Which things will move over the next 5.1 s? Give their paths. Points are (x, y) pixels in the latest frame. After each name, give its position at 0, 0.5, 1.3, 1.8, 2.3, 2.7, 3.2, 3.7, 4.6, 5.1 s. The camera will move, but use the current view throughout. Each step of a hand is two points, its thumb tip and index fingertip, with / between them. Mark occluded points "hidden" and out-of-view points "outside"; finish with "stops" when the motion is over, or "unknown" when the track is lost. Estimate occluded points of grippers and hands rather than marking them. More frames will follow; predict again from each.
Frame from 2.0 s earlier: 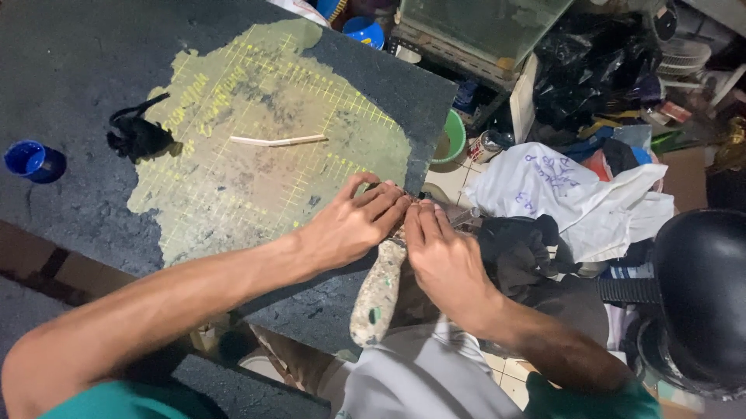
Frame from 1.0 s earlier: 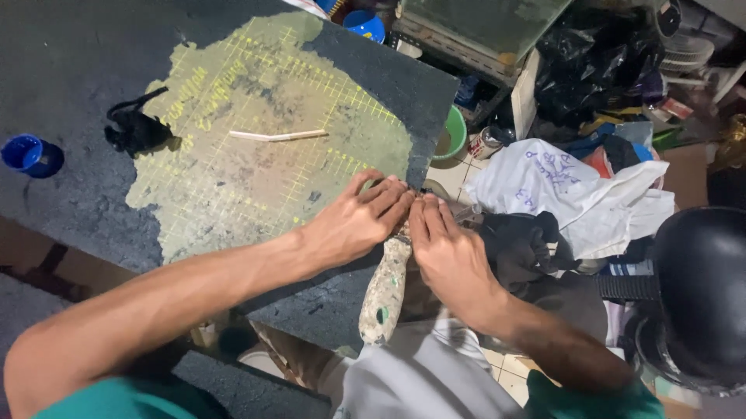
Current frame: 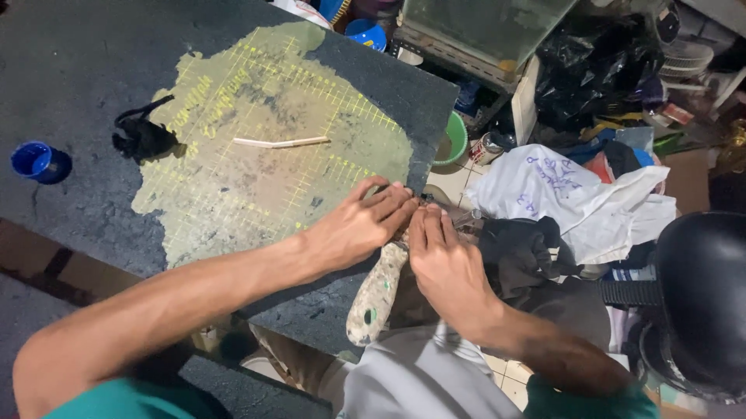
paint-spattered scraper with white handle: (388, 265) (387, 268) (388, 266) (390, 265) (393, 271) (391, 261) (338, 188) (314, 183) (333, 181) (335, 175)
black rag: (145, 137) (145, 137) (145, 137) (145, 137) (145, 137) (145, 137) (145, 137) (139, 148) (27, 167) (12, 145)
left hand: (399, 220)/(411, 207) (403, 224)/(414, 214) (407, 222)/(415, 208) (411, 227)/(419, 215) (404, 222)/(417, 213) (405, 219)/(416, 209) (371, 205)/(373, 146) (339, 162)/(354, 146) (356, 199)/(343, 141) (333, 183)/(335, 127)
right hand: (416, 232)/(422, 209) (418, 239)/(423, 218) (415, 236)/(423, 214) (417, 241)/(426, 221) (418, 241)/(426, 221) (420, 231)/(424, 214) (392, 200)/(375, 134) (160, 173)/(132, 162) (35, 143)/outside outside

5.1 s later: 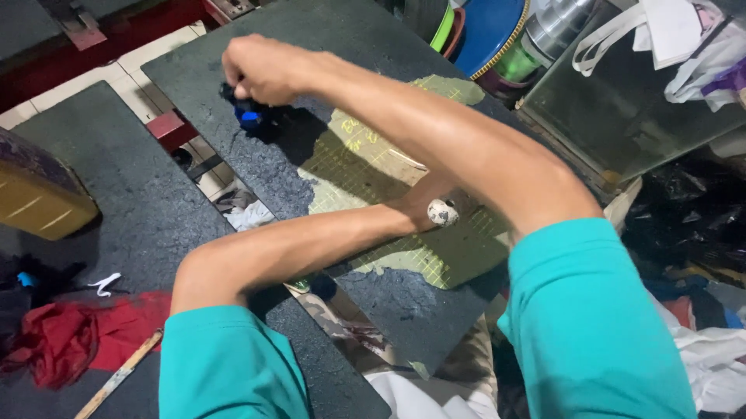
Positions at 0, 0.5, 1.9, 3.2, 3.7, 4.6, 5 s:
paint-spattered scraper with white handle: (445, 211) (429, 169) (433, 171) (436, 176) (436, 176) (451, 250) (457, 286)
black rag: (239, 101) (485, 64) (514, 257) (525, 281) (513, 267) (372, 163) (372, 163)
left hand: (441, 217)/(462, 172) (462, 171)/(485, 164) (477, 164)/(494, 156) (481, 156)/(495, 154) (482, 173)/(496, 159) (490, 231)/(512, 233) (493, 250)/(516, 261)
right hand: (245, 95)/(239, 95) (526, 56)/(515, 88) (532, 257)/(518, 255) (550, 272)/(522, 280) (534, 261)/(517, 271) (407, 129)/(407, 110) (522, 311)/(527, 274)

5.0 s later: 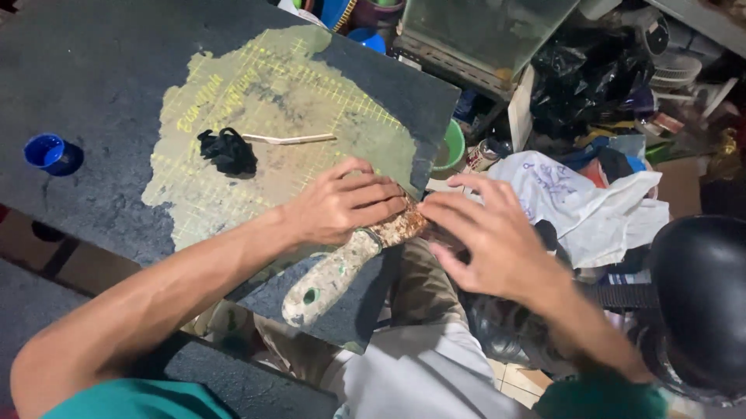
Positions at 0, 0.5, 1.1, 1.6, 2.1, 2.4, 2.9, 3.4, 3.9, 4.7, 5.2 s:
paint-spattered scraper with white handle: (359, 249) (394, 251) (403, 258) (406, 262) (405, 259) (408, 261) (406, 257) (404, 256) (411, 258) (408, 249) (406, 243)
left hand: (381, 198)/(407, 201) (409, 212)/(413, 206) (407, 208)/(411, 206) (407, 216)/(415, 210) (410, 212)/(415, 204) (409, 214)/(416, 207) (411, 211)/(418, 201) (410, 207)/(417, 201) (412, 211)/(420, 204) (409, 203)/(417, 197) (408, 202)/(417, 197)
right hand: (429, 247)/(421, 209) (440, 215)/(431, 210) (439, 223)/(427, 203) (438, 230)/(430, 206) (439, 227)/(428, 203) (438, 233)/(428, 205) (441, 224)/(428, 200) (440, 222)/(430, 200) (447, 215)/(433, 199) (437, 208)/(433, 194) (431, 206)/(431, 196)

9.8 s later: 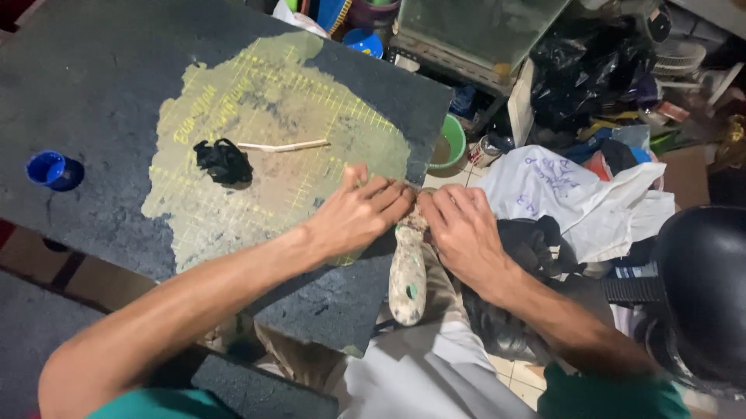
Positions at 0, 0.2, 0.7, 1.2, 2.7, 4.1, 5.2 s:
paint-spattered scraper with white handle: (409, 244) (402, 243) (404, 241) (405, 241) (406, 238) (363, 268) (366, 295)
black rag: (223, 162) (223, 162) (223, 162) (223, 162) (223, 162) (223, 181) (411, 184)
left hand: (401, 203)/(405, 196) (401, 200)/(404, 194) (402, 203)/(404, 197) (398, 201)/(404, 195) (404, 198)/(403, 195) (387, 224)/(392, 212) (377, 240)/(392, 234)
right hand: (427, 212)/(423, 201) (422, 209)/(422, 200) (423, 211)/(422, 201) (426, 208)/(421, 199) (424, 209)/(423, 196) (226, 181)/(207, 184) (424, 178)/(405, 178)

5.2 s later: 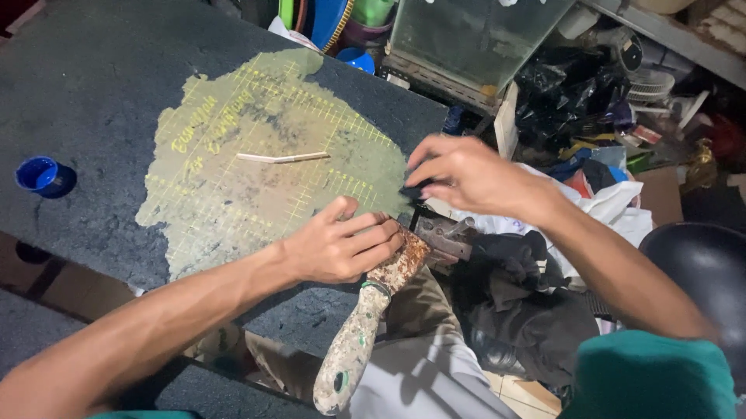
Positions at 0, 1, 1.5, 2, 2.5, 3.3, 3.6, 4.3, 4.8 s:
paint-spattered scraper with white handle: (372, 300) (374, 287) (366, 282) (368, 286) (376, 273) (407, 266) (409, 262) (412, 259) (405, 251)
black rag: (414, 192) (411, 200) (418, 207) (409, 189) (416, 197) (289, 152) stops
left hand: (384, 245)/(397, 241) (385, 227)/(395, 227) (378, 231)/(392, 225) (380, 233)/(389, 232) (390, 227)/(393, 221) (399, 211)/(411, 205) (405, 216)/(409, 209) (405, 212)/(407, 207) (405, 202)/(409, 197)
right hand: (427, 187)/(408, 186) (432, 190)/(414, 203) (425, 192)/(417, 192) (428, 199)/(421, 198) (422, 198)/(427, 200) (447, 253)/(422, 209) (435, 225)/(427, 216) (430, 211)/(433, 214) (426, 209)/(431, 212)

